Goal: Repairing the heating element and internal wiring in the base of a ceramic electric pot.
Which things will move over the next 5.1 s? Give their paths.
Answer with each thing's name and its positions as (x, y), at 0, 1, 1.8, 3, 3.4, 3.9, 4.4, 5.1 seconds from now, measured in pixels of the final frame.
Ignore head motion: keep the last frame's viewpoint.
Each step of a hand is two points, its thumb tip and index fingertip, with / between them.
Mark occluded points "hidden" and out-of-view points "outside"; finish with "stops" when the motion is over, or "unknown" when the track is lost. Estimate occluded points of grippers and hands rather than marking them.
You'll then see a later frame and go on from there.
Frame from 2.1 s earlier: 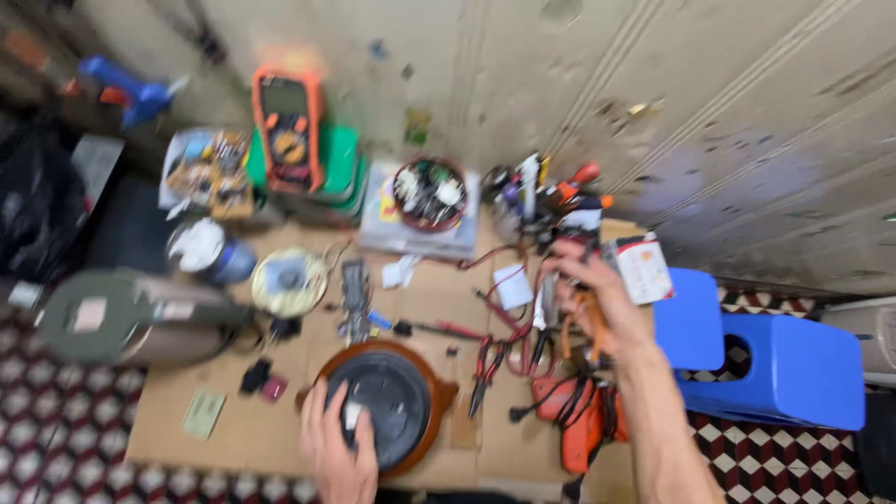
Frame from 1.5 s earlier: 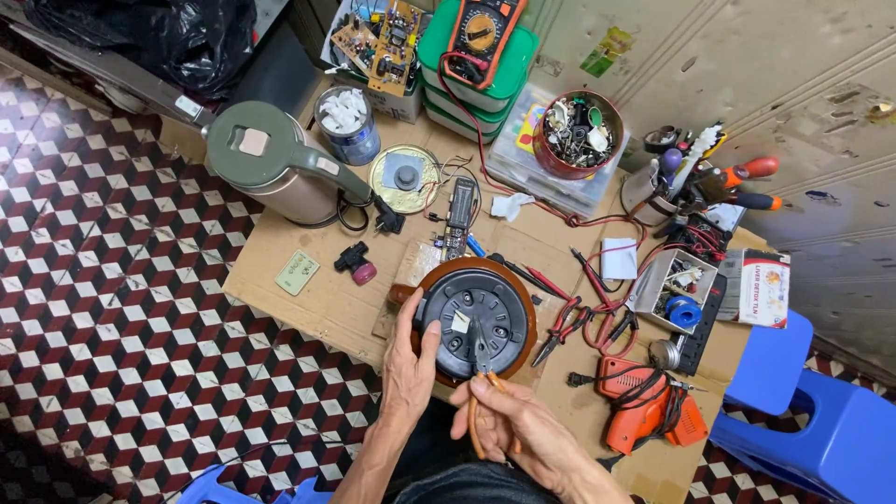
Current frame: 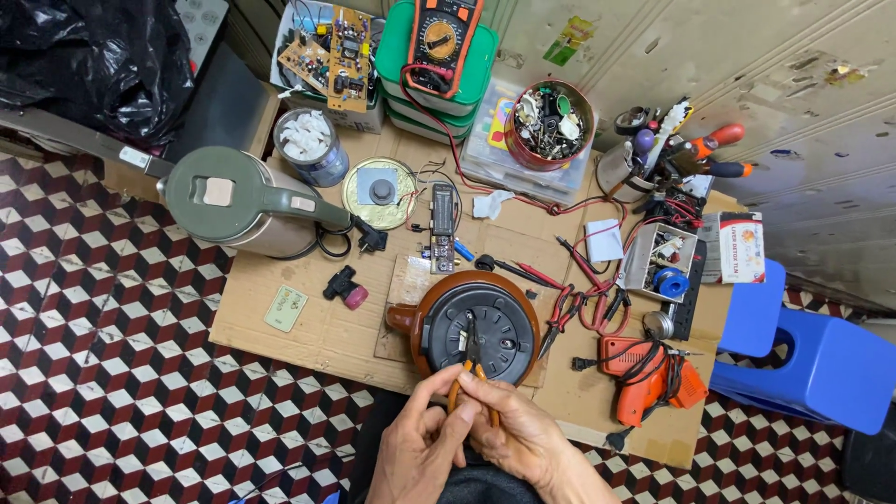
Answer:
orange-handled pliers: (473, 372) (490, 383) (478, 371) (511, 346) (528, 416) (507, 402) (513, 397) (539, 403)
left hand: (464, 405)/(452, 368) (449, 413)/(435, 364) (455, 380)/(419, 332) stops
right hand: (476, 373)/(448, 390) (490, 383)/(454, 392) (479, 374)/(449, 380) (518, 353)/(532, 382) (541, 434)/(539, 456) (518, 397)/(505, 432) (516, 393)/(520, 420) (530, 389)/(561, 401)

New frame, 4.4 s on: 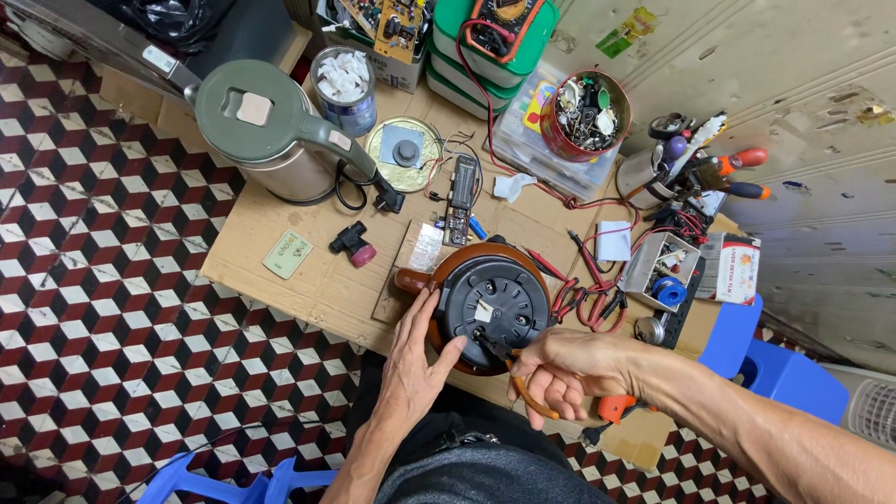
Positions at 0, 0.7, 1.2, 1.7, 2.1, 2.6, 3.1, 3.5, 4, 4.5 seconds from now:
orange-handled pliers: (515, 370) (539, 382) (556, 390) (535, 365) (541, 362) (531, 362) (547, 354) (538, 364) (542, 364) (545, 359)
right hand: (519, 366)/(520, 393) (531, 367)/(562, 381) (563, 401)/(547, 423) (547, 371)/(527, 386) (549, 366)/(534, 384) (544, 365)/(535, 384) (556, 367)/(567, 401) (543, 376)/(537, 413) (546, 370)/(545, 406) (550, 360)/(560, 392)

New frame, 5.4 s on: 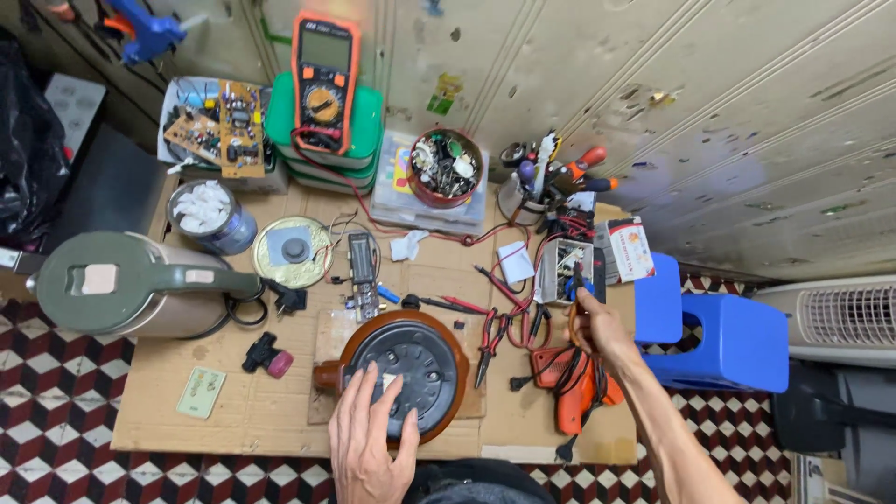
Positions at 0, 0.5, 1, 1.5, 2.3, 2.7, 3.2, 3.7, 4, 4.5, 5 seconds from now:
orange-handled pliers: (578, 301) (613, 200) (585, 220) (558, 239) (514, 251) (484, 248) stops
red-and-black needle-nose pliers: (487, 349) (487, 349) (487, 349) (487, 349) (487, 349) (487, 349) (486, 365) (494, 263) stops
folded white paper: (515, 262) (515, 262) (515, 262) (515, 262) (515, 262) (515, 262) (515, 262) (515, 262) (519, 265) (560, 263) (553, 246)
left hand: (412, 417)/(392, 377) (423, 393)/(405, 368) (420, 393)/(407, 369) (428, 392)/(415, 367) stops
right hand: (584, 290)/(567, 317) (593, 194)/(588, 193) (571, 213)/(567, 206) (559, 236)/(558, 231) (505, 265)/(508, 273) (516, 261)/(511, 258) (504, 358)/(491, 348) (528, 276)/(527, 264) (526, 269)/(529, 269) (580, 289)/(580, 275) (576, 276)/(579, 255)

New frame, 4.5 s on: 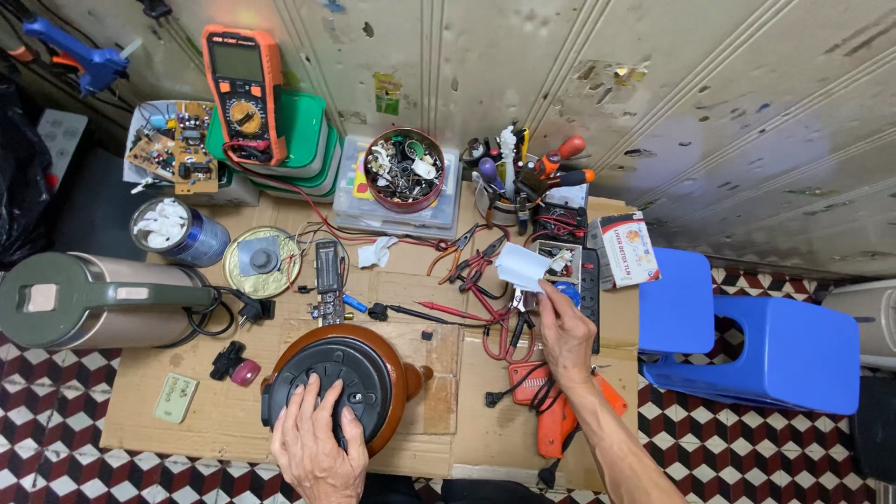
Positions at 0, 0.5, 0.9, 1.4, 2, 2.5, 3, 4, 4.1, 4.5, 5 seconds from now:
folded white paper: (522, 266) (519, 246) (485, 230) stops
thin metal tool with looped handle: hidden hidden hidden hidden hidden hidden (504, 190) (571, 169) (556, 208) (454, 405) (380, 483)
red multimeter probe: (445, 309) (445, 309) (445, 309) (445, 309) (451, 308) (522, 255) stops
left hand: (347, 410)/(335, 384) (343, 416)/(331, 390) (347, 414)/(335, 389) (348, 415)/(335, 388) (343, 412)/(331, 385) (336, 401)/(326, 379) (333, 407)/(326, 384) (345, 404)/(332, 378) (348, 403)/(326, 376) (407, 488)/(390, 445) outside
right hand: (544, 297)/(546, 280) (538, 282)/(544, 256) (531, 307)/(527, 300) (492, 332)/(494, 320) (487, 327)/(489, 319) (570, 258)/(574, 246) (501, 195)/(501, 187) (600, 184)/(594, 181) (592, 223)/(584, 218) (486, 400)/(477, 390) (353, 497)/(355, 483)

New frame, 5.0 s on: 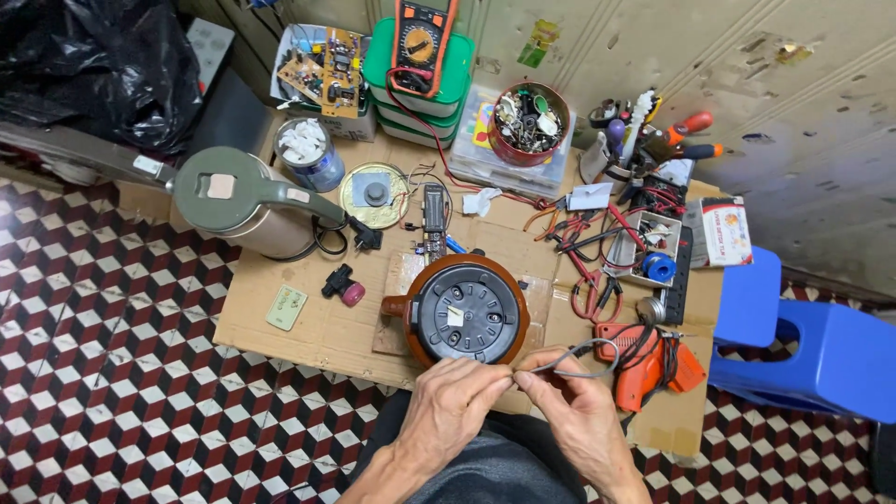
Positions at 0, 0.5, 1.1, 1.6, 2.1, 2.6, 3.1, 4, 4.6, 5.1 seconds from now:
thin metal tool with looped handle: (571, 361) (568, 344) (552, 339) (544, 340) stops
left hand: (508, 387)/(507, 374) (467, 296)/(460, 262) stops
right hand: (532, 376)/(528, 368) (527, 335)/(528, 330) (516, 329)/(519, 327) stops

